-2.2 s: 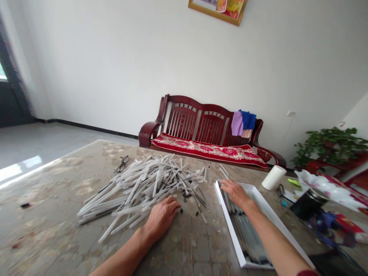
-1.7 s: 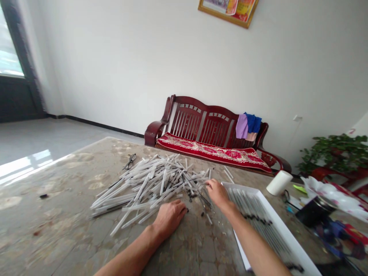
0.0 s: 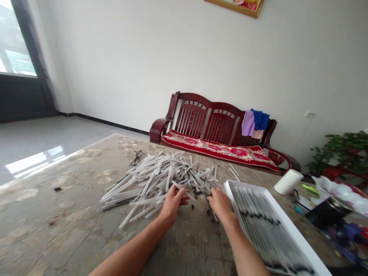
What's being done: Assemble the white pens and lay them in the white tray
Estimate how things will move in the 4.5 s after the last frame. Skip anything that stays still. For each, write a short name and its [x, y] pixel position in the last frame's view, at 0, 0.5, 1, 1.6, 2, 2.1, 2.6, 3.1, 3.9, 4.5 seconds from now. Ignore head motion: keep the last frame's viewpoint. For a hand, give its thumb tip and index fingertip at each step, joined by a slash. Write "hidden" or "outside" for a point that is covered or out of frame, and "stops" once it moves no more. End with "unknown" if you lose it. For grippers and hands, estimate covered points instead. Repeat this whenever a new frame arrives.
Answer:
thin black ink refill: [212, 209] [210, 193] [208, 192] hidden hidden hidden hidden hidden hidden hidden
small pen tip: hidden hidden hidden [192, 207] [194, 205] [199, 197] stops
right hand: [211, 197]/[210, 196] [211, 195]/[208, 194] [211, 191]/[209, 192] [198, 197]/[197, 193] [196, 205]/[191, 205] [200, 198]/[197, 198] [202, 193]/[201, 191] stops

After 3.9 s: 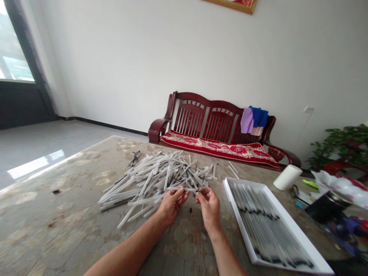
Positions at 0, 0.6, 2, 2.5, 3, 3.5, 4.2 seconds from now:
translucent white pen barrel: [181, 189] [182, 190] [186, 192] [186, 193] [185, 192] [179, 188] [175, 185]
right hand: [198, 192]/[199, 190] [198, 192]/[198, 191] [199, 195]/[197, 200] [201, 194]/[198, 205] [199, 194]/[196, 202] [195, 197]/[194, 203] [205, 198]/[201, 195]

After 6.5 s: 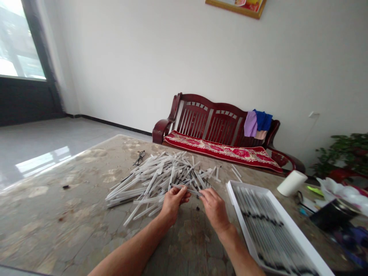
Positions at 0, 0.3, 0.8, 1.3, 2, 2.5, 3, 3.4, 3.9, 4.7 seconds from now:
translucent white pen barrel: [186, 190] [187, 191] [190, 192] [199, 199] [249, 202] hidden hidden hidden hidden hidden
translucent white pen barrel: hidden hidden hidden hidden hidden hidden [190, 197] [183, 191] [181, 188] [185, 190]
thin black ink refill: hidden hidden hidden hidden hidden hidden hidden [211, 200] [213, 196] [213, 189]
left hand: [189, 188]/[187, 189] [189, 189]/[187, 191] [192, 190]/[189, 194] [197, 196]/[195, 200] [193, 212]/[196, 214] [188, 207]/[192, 208] [191, 192]/[193, 199] [184, 182]/[181, 187] [183, 185]/[181, 188] [185, 189]/[184, 191]
right hand: [203, 196]/[197, 193] [200, 198]/[196, 196] [198, 201]/[198, 199] [200, 202]/[197, 198] [248, 195]/[250, 200] [197, 195]/[198, 194] [200, 200]/[196, 200] [213, 203]/[211, 200] [220, 204]/[214, 203] [206, 188]/[205, 189]

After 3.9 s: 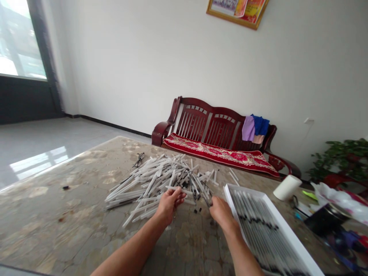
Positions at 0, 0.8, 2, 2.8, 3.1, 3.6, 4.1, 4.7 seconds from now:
translucent white pen barrel: [180, 190] [184, 192] [185, 191] [186, 191] [186, 192] [188, 193] [190, 197] [189, 196]
thin black ink refill: [210, 199] [211, 192] hidden hidden hidden hidden hidden hidden
left hand: [182, 187]/[180, 190] [184, 192]/[183, 194] [188, 190]/[186, 189] [190, 190]/[187, 189] [191, 190]/[187, 190] [191, 193]/[188, 193] stops
right hand: [218, 207]/[212, 206] [205, 191]/[204, 192] [207, 193]/[204, 192] [203, 194]/[202, 192] [201, 195]/[200, 195] [202, 196]/[198, 200] [203, 197]/[200, 208] [201, 198]/[199, 208]

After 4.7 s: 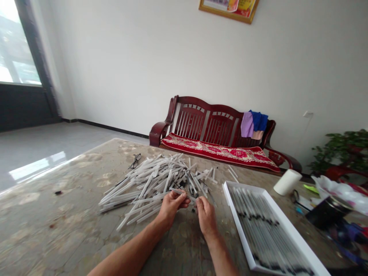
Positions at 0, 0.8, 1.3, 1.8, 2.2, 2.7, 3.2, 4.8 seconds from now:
translucent white pen barrel: [186, 195] [186, 196] [181, 189] [181, 188] [180, 189] [183, 190] [187, 193] hidden
translucent pen cap: hidden hidden hidden [208, 187] [209, 187] [201, 195] [199, 197] hidden
left hand: [188, 194]/[185, 195] [184, 196]/[188, 196] [183, 187]/[181, 188] [182, 187]/[179, 188] [183, 186]/[180, 189] [184, 188]/[181, 190] [186, 190]/[182, 191] [192, 216]/[196, 219]
right hand: [197, 197]/[196, 208] [205, 191]/[197, 197] [209, 192]/[206, 190] [208, 189]/[209, 188] [208, 189]/[207, 189] [201, 197]/[200, 196] [198, 199]/[199, 198] unknown

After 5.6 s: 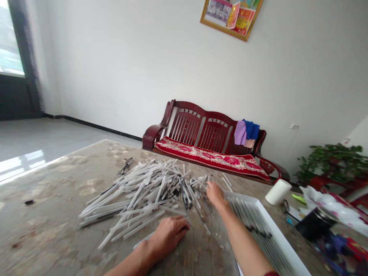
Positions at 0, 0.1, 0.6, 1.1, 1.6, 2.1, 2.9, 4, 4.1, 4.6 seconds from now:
translucent white pen barrel: [208, 183] [205, 183] [199, 200] [185, 205] [180, 196] [178, 197] [177, 195] [178, 200] stops
thin black ink refill: hidden hidden hidden hidden [204, 205] [213, 200] [201, 196] hidden hidden hidden
left hand: [185, 231]/[190, 235] [185, 232]/[191, 235] [185, 210]/[186, 205] [176, 197]/[172, 199] [173, 197]/[169, 194] [169, 196]/[167, 196] [169, 197]/[168, 196] [175, 199]/[172, 198] stops
right hand: [208, 188]/[205, 186] [205, 189]/[202, 187] [194, 195]/[195, 195] unknown

